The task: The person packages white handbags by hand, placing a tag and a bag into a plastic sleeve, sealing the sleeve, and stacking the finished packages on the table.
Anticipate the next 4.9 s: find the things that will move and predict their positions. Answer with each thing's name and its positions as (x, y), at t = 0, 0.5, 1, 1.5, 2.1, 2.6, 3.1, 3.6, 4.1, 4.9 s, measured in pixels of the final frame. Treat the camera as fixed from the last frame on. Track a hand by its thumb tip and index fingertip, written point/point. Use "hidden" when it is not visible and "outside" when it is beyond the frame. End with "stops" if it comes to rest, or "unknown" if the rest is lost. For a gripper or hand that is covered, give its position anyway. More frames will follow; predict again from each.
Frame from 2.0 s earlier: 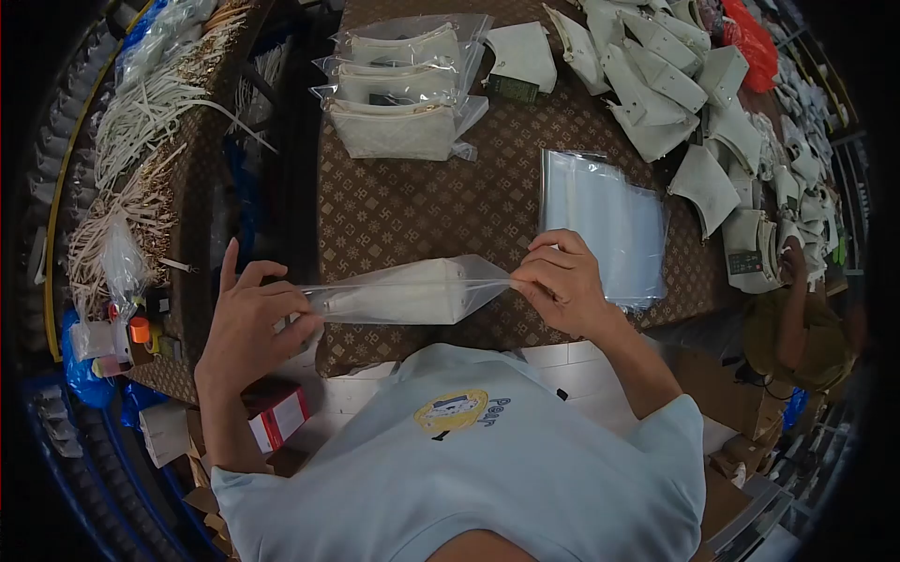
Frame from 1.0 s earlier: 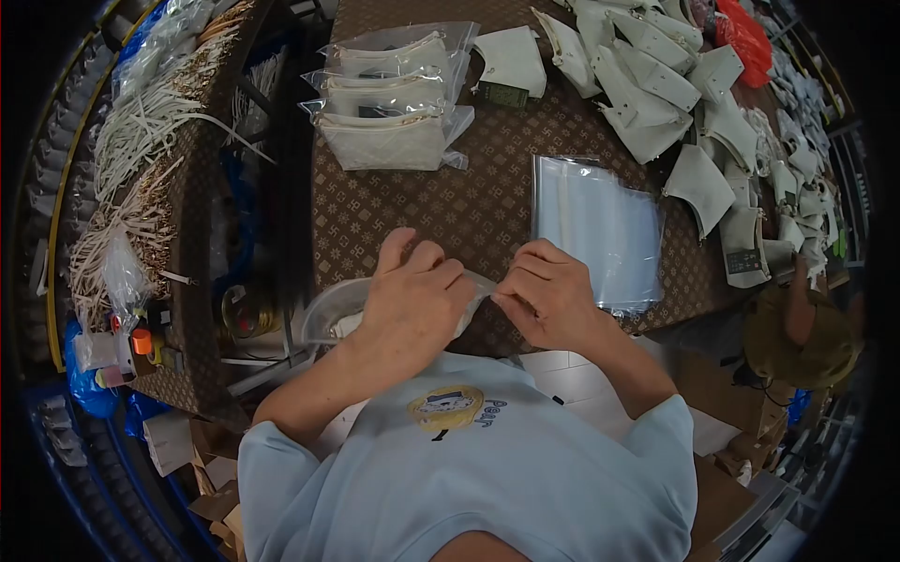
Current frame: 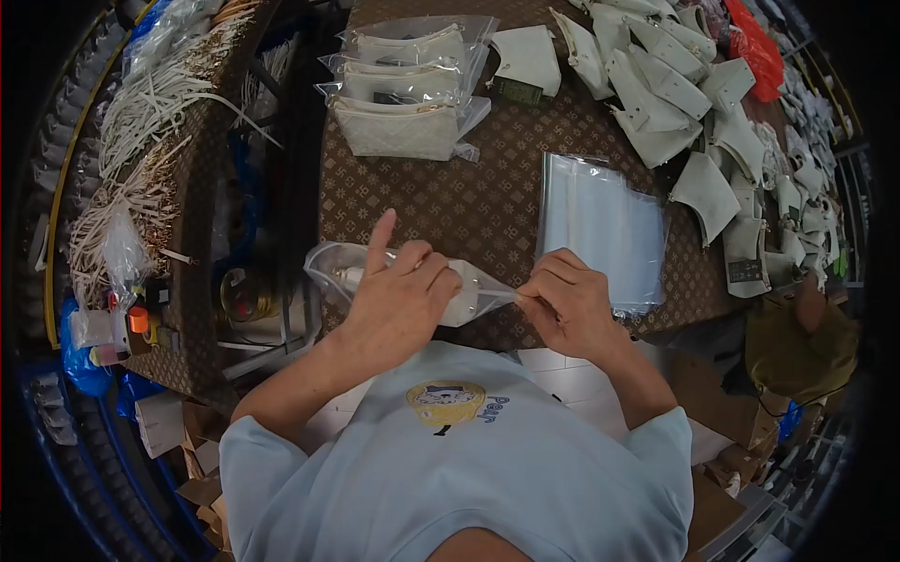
white handbag in clear sleeve: (436, 287) (442, 294) (423, 290) (430, 291) (394, 165) (392, 161) (392, 161) (392, 161) (392, 161) (405, 113)
white handbag in clear sleeve: (398, 131) (398, 131) (398, 131) (398, 131) (398, 131) (398, 131) (398, 131) (398, 131) (398, 131) (406, 72)
white handbag in clear sleeve: (401, 84) (401, 84) (401, 84) (401, 84) (401, 84) (401, 84) (401, 84) (401, 84) (401, 84) (409, 44)
white handbag in clear sleeve: (408, 46) (408, 46) (408, 46) (408, 46) (408, 46) (408, 46) (408, 46) (408, 46) (408, 46) (414, 16)
white handbag: (526, 58) (526, 58) (526, 58) (526, 58) (526, 58) (526, 58) (543, 84) (459, 280) (441, 285) (441, 285)
dark green tag: (517, 91) (517, 91) (517, 91) (517, 91) (517, 91) (517, 91) (520, 198) (509, 362) hidden hidden
left hand: (435, 293)/(443, 287) (430, 290)/(431, 286) (335, 267)/(330, 263) (400, 275)/(398, 267) (405, 221)/(344, 196) (414, 225)/(358, 199) (392, 239)/(371, 222) (454, 306)/(444, 280) (396, 213)/(352, 202) (434, 153)/(368, 140)
right hand: (526, 301)/(531, 299) (480, 299)/(483, 295) (498, 303)/(502, 302) (439, 281)/(438, 242) (437, 179)/(444, 147) (547, 91)/(567, 94) (565, 103)/(556, 111) (484, 330)/(495, 307) (463, 244)/(504, 203) (440, 133)/(460, 92)

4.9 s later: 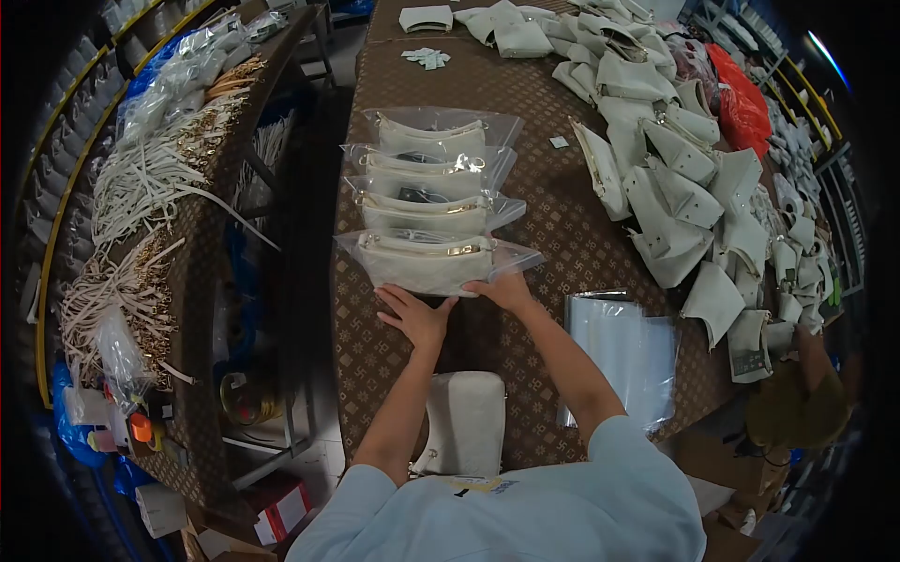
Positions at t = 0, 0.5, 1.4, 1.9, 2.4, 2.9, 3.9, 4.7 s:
white handbag in clear sleeve: (426, 266) (424, 201) stops
white handbag in clear sleeve: (426, 216) (423, 155) stops
white handbag in clear sleeve: (426, 176) (423, 127) stops
white handbag in clear sleeve: (430, 138) (435, 95) (435, 96) (425, 94) (425, 92) (420, 95) hidden (432, 105)
white handbag: (464, 421) (464, 421) (464, 421) (464, 421) (464, 421) (464, 421) (464, 421) (462, 386)
left hand: (454, 300)/(384, 286) (452, 238)/(385, 227) (381, 300)/(361, 280) (381, 305)/(372, 286) (381, 305)/(374, 288) (381, 304)/(375, 287) (382, 295)/(374, 280) (442, 413)/(437, 398)
right hand: (464, 289)/(483, 237) (461, 224)/(476, 179) (505, 117)/(502, 127) (464, 110)/(459, 115) (463, 104)/(456, 108) (474, 103)/(464, 106) (540, 313)/(537, 303) (617, 389)/(628, 387)

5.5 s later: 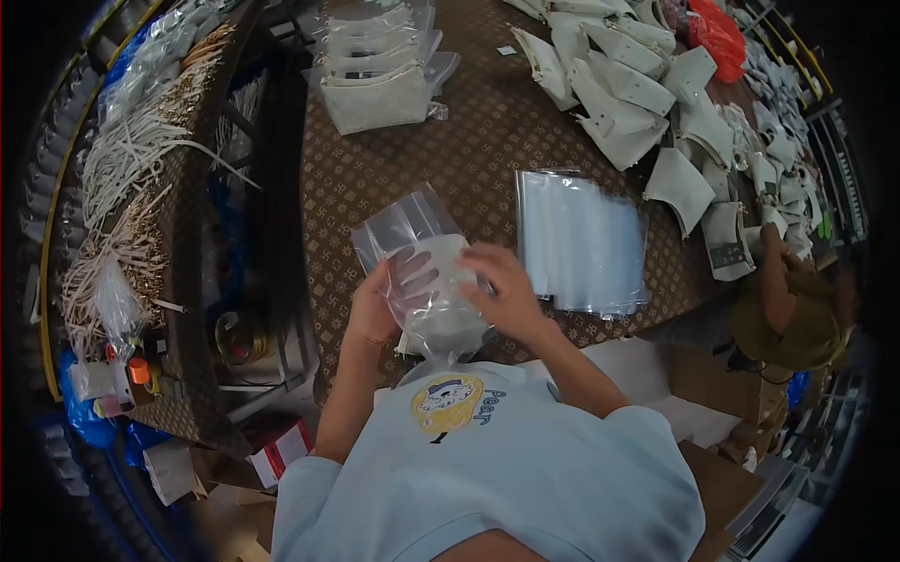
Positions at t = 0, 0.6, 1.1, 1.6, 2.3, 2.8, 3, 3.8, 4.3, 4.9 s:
clear plastic sleeve: (420, 274) (439, 234) (421, 262) (431, 203) (426, 222) (427, 222) (435, 214) (429, 220) (407, 185) (420, 187)
left hand: (384, 258)/(410, 252) (432, 243)/(415, 219) (390, 248)/(403, 245) (414, 203)/(411, 175) (443, 285)/(445, 273) (446, 279)/(447, 273) (446, 276)/(447, 265) (418, 273)/(418, 270) (347, 217)/(346, 213) (383, 252)/(388, 258)
right hand: (457, 293)/(456, 272) (443, 255)/(441, 249) (451, 224)/(454, 232) (476, 262)/(473, 269) (455, 267)/(457, 274) (455, 272)/(451, 274) (458, 270)/(452, 271) (464, 261)/(469, 259) (497, 170)/(501, 162) (485, 241)/(484, 243)

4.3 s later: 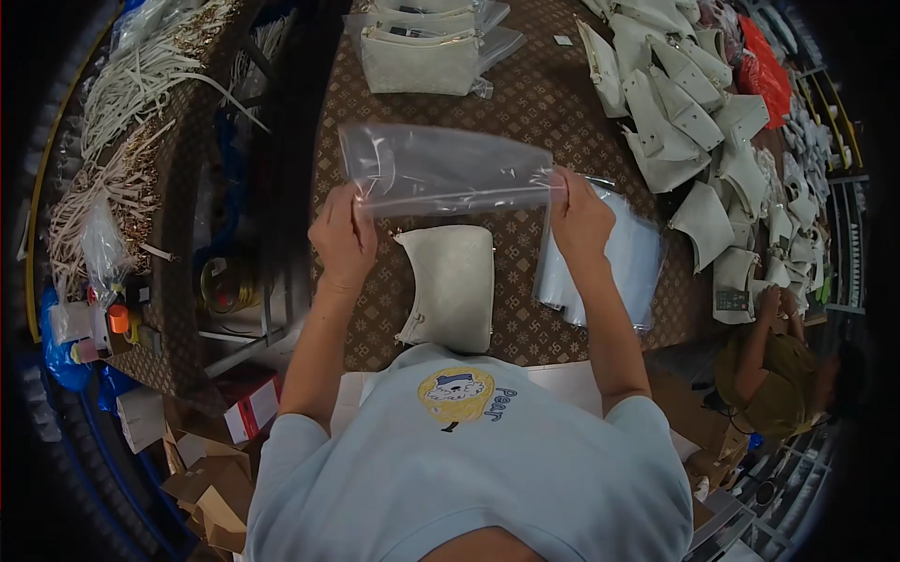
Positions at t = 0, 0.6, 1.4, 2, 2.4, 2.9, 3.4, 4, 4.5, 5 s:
white handbag: (450, 287) (450, 287) (459, 287) (452, 222) (452, 222) (451, 204) (452, 193) (452, 205) (428, 267) (412, 284)
dark green tag: hidden hidden hidden (441, 311) (452, 314) (466, 246) (487, 222) (467, 230) hidden hidden
clear plastic sleeve: (447, 170) (450, 166) (460, 251) (451, 199) (451, 199) (452, 188) (452, 181) (446, 186) (443, 259) (428, 275)
left hand: (375, 196)/(373, 190) (399, 229)/(403, 236) (396, 314)/(394, 311) (422, 303)/(401, 287) (434, 316)/(427, 308) (444, 271)/(453, 249) (491, 245)/(497, 230) (420, 270)/(407, 246) (331, 230)/(338, 218) (322, 304)/(325, 278)
right hand: (552, 179)/(556, 169) (507, 236)/(504, 237) (502, 329)/(500, 330) (450, 335)/(469, 303) (462, 330)/(467, 335) (483, 260)/(477, 267) (532, 262)/(547, 243) (525, 232)/(527, 234) (568, 229)/(575, 254) (504, 310)/(506, 297)

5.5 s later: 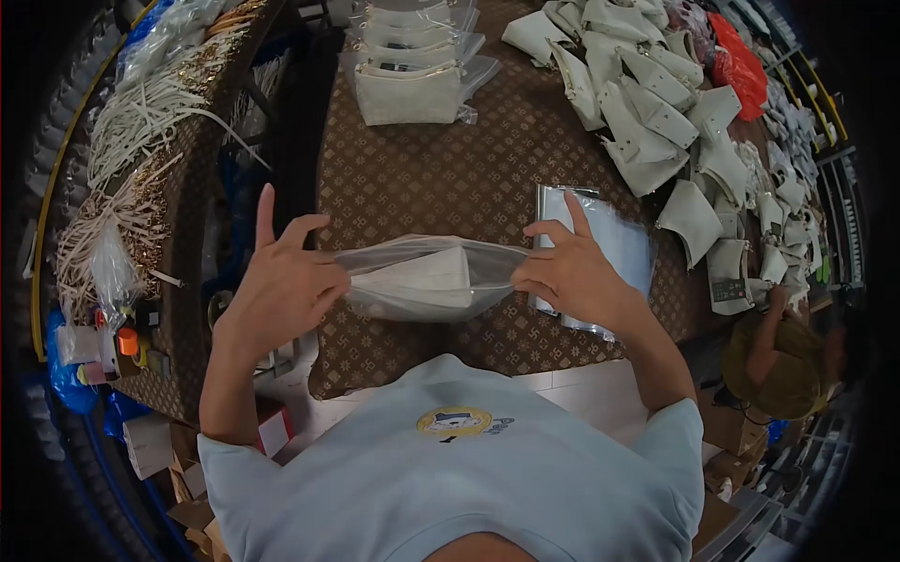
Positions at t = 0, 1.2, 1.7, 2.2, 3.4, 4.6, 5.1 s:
white handbag: (418, 280) (423, 288) (422, 290) (421, 287) (402, 285) (438, 298) (430, 340)
clear plastic sleeve: (429, 278) (434, 293) (433, 292) (432, 287) (411, 279) (446, 302) (434, 343)
right hand: (526, 289)/(529, 283) (521, 315)/(519, 283) (523, 296)/(528, 284) (528, 288)/(533, 281) (532, 284)/(538, 281) (469, 250)/(453, 261) (418, 322)/(412, 311)

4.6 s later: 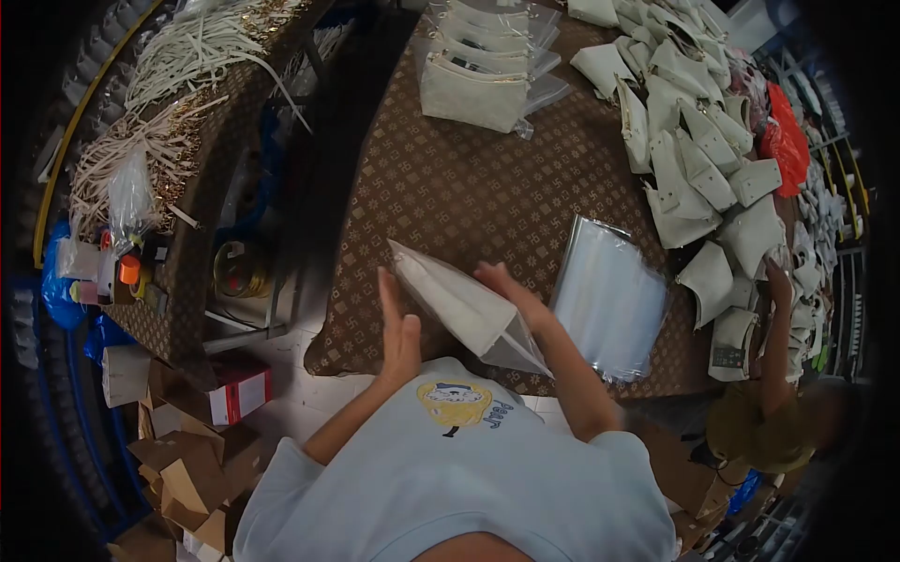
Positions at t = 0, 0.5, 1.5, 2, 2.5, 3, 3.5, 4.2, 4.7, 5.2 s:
white handbag: (457, 302) (447, 343) (482, 303) (466, 128) stops
clear plastic sleeve: (464, 308) (450, 347) (487, 299) (472, 124) stops
white handbag: (634, 128) (634, 128) (634, 128) (634, 128) (631, 115) (559, 228) (452, 299) (479, 302) stops
dark green tag: hidden hidden hidden hidden hidden hidden (497, 316) (468, 321) stops
clear plastic sleeve: hidden hidden hidden hidden hidden hidden hidden (609, 270) (480, 287) (488, 215)
left hand: (411, 309)/(373, 266) (456, 302)/(440, 223) (449, 224)/(448, 185) (420, 112)/(412, 102) (434, 170)/(420, 144) (493, 225)/(492, 226) (439, 301)/(439, 290) (469, 290)/(446, 248) (441, 233)/(479, 229) (405, 229)/(411, 228)
right hand: (502, 263)/(480, 269) (444, 324)/(440, 312) (510, 257)/(512, 255) (523, 116)/(516, 107) (619, 144)/(642, 133) (580, 263)/(591, 251) (474, 321)/(497, 290) (603, 286)/(609, 288) (521, 274)/(520, 260) (604, 213)/(608, 209)

